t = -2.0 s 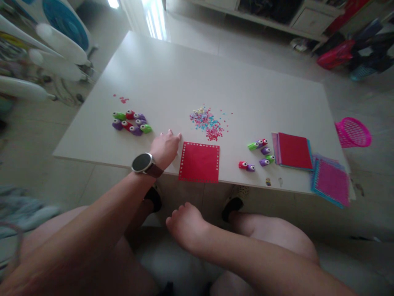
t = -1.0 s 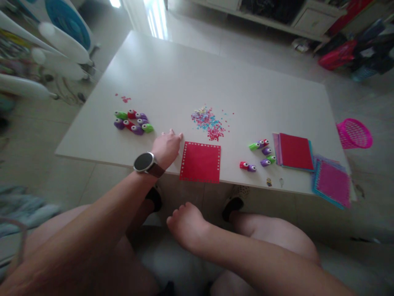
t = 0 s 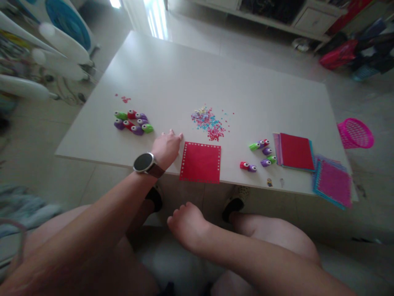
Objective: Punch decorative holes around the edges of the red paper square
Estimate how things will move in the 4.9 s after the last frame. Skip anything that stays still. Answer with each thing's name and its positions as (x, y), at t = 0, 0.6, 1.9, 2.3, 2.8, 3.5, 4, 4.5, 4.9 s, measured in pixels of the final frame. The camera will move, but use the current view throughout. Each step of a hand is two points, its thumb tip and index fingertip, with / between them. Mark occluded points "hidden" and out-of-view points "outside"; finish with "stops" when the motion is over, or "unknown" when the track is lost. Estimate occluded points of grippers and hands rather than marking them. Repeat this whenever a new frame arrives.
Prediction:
red paper square with punched border: (201, 162) (201, 162) (201, 162) (201, 162) (202, 163) (198, 162) (195, 163) stops
red craft punch: (244, 165) (244, 165) (244, 165) (244, 165) (246, 164) (243, 164) (231, 163) (226, 165) (224, 165)
left hand: (176, 145)/(181, 139) (177, 145)/(180, 139) (177, 144)/(179, 141) (179, 148)/(180, 144) (199, 175)/(206, 173) (200, 171)/(212, 167) (204, 173)/(210, 163) (204, 181)/(212, 171) (206, 178)/(209, 178)
right hand: (178, 229)/(176, 229) (177, 228)/(176, 229) (175, 229)/(175, 229) (189, 211)/(187, 208) (245, 166)/(242, 163) (245, 167)/(240, 165) (233, 166)/(229, 165) (226, 168)/(223, 167) (224, 168)/(222, 167)

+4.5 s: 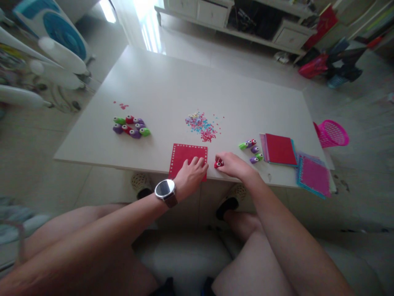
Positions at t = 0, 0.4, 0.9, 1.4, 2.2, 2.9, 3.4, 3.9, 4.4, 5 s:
red craft punch: (219, 164) (217, 164) (212, 168) (213, 168) (211, 171) (212, 171) (212, 170) (213, 169) stops
left hand: (199, 179)/(206, 169) (201, 176)/(204, 177) stops
right hand: (219, 166)/(216, 165) (217, 166)/(215, 166) (214, 169)/(214, 170) (213, 170)/(214, 169) (214, 172)/(214, 171) (213, 173)/(214, 171) (213, 172)/(211, 172) (214, 173)/(210, 171) (214, 171)/(214, 171) (215, 169)/(215, 170)

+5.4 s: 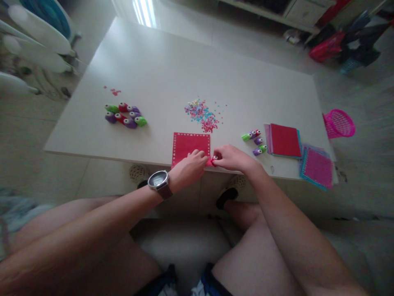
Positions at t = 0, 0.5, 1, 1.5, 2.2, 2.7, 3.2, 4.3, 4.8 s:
red craft punch: (215, 160) (213, 161) (213, 160) (212, 160) (210, 159) (210, 159) (211, 158) (215, 158) (224, 156)
left hand: (202, 167)/(204, 168) (202, 169)/(205, 165) (198, 163)/(199, 161) (199, 164)/(199, 161) (205, 165)/(199, 161) (206, 167)/(199, 160) (213, 160)/(199, 160) (199, 164)/(197, 160) (198, 164)/(197, 160)
right hand: (215, 162)/(216, 163) (214, 164)/(211, 163) (211, 162)/(212, 163) (210, 162)/(210, 162) (209, 161)/(209, 161) (209, 161)/(210, 162) (209, 161)/(209, 160) (214, 158)/(215, 154) (226, 156)/(222, 154)

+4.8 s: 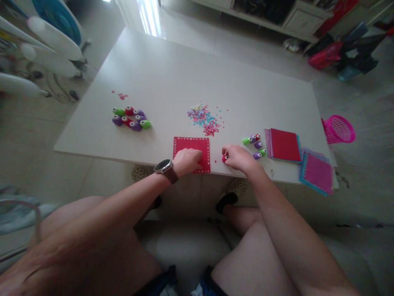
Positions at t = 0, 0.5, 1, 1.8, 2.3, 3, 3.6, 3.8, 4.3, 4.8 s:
red craft punch: (225, 159) hidden hidden (210, 147) (170, 134) (159, 123) (149, 113) stops
green craft punch: (246, 141) (246, 141) (246, 141) (246, 141) (246, 141) (246, 141) (240, 143) (238, 144) (233, 146) (224, 150)
left hand: (199, 166)/(198, 163) (199, 166)/(198, 163) (199, 166)/(198, 163) (213, 152)/(210, 152) (166, 139)/(171, 137) (166, 130)/(166, 126) (191, 151)/(190, 138) (191, 154)/(191, 140) (194, 158)/(200, 149) (195, 162)/(203, 155)
right hand: (227, 159)/(223, 157) (222, 153)/(214, 147) (221, 154)/(216, 150) (210, 156)/(204, 149) (204, 155)/(200, 152) (204, 160)/(202, 160) (234, 143)/(238, 137) (235, 147)/(240, 142) (235, 148)/(230, 144) (228, 150)/(226, 148)

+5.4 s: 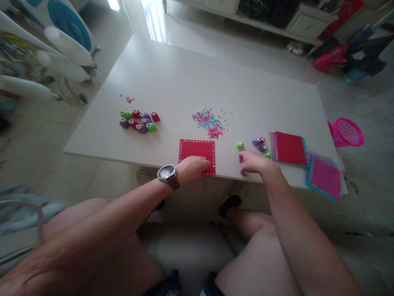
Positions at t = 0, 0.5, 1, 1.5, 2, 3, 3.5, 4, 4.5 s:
purple craft punch: (245, 173) (242, 173) (226, 160) (221, 166) (220, 165) (218, 169) stops
left hand: (202, 173)/(204, 172) (203, 172)/(204, 173) (204, 172)/(205, 173) (204, 172)/(205, 173) (204, 172)/(204, 174) (203, 172)/(204, 174) (206, 173)/(205, 173) (208, 172)/(205, 173) (219, 166)/(206, 168)
right hand: (245, 173)/(240, 166) (248, 180)/(239, 172) (228, 163)/(225, 161) (226, 168)/(222, 166) (224, 168)/(223, 167) (223, 172)/(223, 170) (217, 168)/(217, 168) stops

